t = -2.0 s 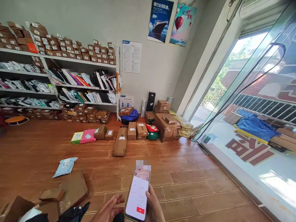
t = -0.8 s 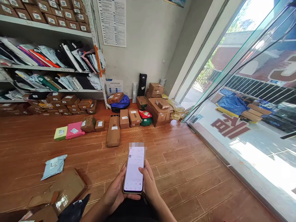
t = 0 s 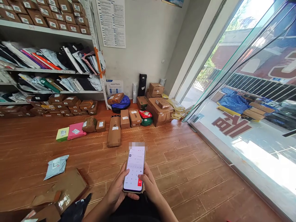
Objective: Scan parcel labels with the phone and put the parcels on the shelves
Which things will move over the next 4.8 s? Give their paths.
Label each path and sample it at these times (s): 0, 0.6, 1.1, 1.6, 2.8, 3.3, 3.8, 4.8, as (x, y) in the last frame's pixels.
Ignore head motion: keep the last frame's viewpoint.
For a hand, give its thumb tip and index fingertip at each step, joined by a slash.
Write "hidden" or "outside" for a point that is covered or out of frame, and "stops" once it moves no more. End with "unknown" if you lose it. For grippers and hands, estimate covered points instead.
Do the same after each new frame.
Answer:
smartphone: (135, 169) (136, 168) (137, 163) (128, 154) (125, 102) (122, 109) (120, 114) (123, 113)
left hand: (130, 168)/(127, 160) (129, 176)/(127, 160) (130, 177)/(127, 157) (120, 162)/(122, 152) unknown
right hand: (138, 176)/(135, 161) (141, 176)/(136, 161) (140, 161)/(137, 154) (126, 159)/(126, 149) (127, 101)/(126, 102) unknown

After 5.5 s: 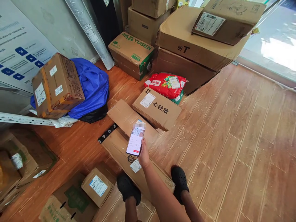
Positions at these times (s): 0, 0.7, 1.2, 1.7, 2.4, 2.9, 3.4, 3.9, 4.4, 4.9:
smartphone: (136, 141) (136, 152) (131, 155) (133, 142) (135, 136) (135, 137) (136, 139) (137, 143) (136, 147) (136, 148)
left hand: (136, 177)/(135, 176) (136, 174)/(137, 167) unknown
right hand: (141, 139)/(139, 137) (136, 168)/(138, 146) (127, 170)/(133, 149) (127, 148)/(135, 139) (130, 140)/(137, 134) (137, 140)/(138, 135) (135, 144)/(139, 136) (136, 156)/(139, 138) (135, 160)/(138, 141) (135, 161)/(138, 142)

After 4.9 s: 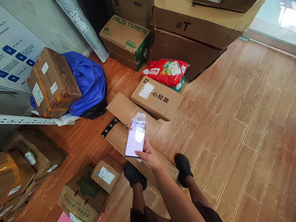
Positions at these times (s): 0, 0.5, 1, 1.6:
smartphone: (136, 139) (137, 142) (142, 172) (148, 205)
left hand: (143, 165)/(142, 160) (142, 167)/(141, 161) (141, 172)/(137, 170) (137, 193)/(133, 191)

